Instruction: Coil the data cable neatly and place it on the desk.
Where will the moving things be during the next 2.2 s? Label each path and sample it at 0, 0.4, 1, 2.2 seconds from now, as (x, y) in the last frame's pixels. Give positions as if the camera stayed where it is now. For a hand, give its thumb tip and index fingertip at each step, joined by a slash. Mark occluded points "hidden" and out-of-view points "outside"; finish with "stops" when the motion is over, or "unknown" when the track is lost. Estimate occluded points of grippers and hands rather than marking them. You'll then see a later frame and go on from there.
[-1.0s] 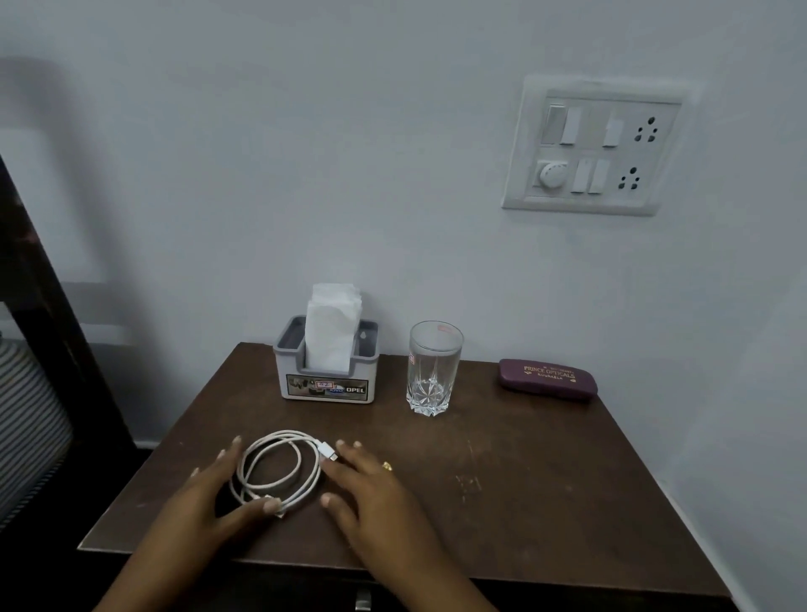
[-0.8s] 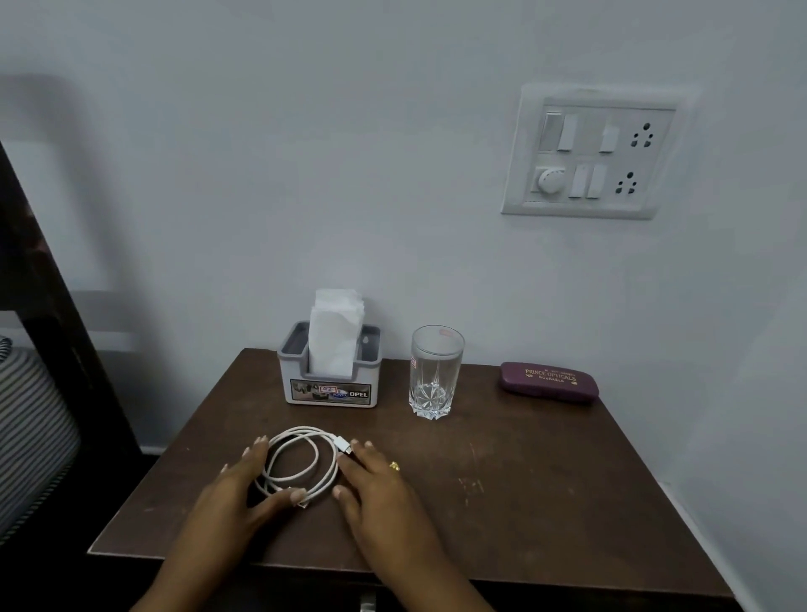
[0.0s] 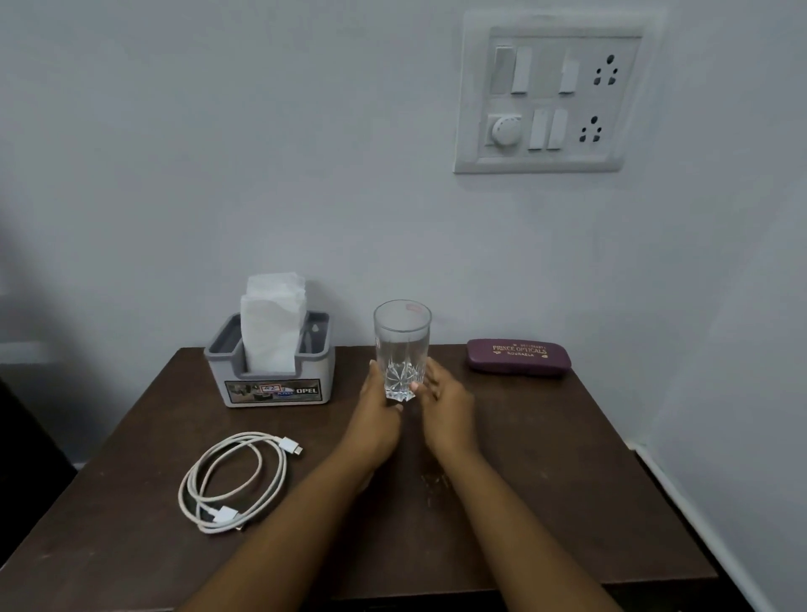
maroon glasses case: (518, 357) (518, 357) (516, 370) (407, 467)
left hand: (396, 411)/(388, 359) (458, 381)/(442, 349) (467, 385)/(456, 352) (341, 503)/(331, 443)
right hand: (414, 385)/(415, 357) (552, 365)/(577, 345) (560, 376)/(568, 359) (464, 492)/(473, 444)

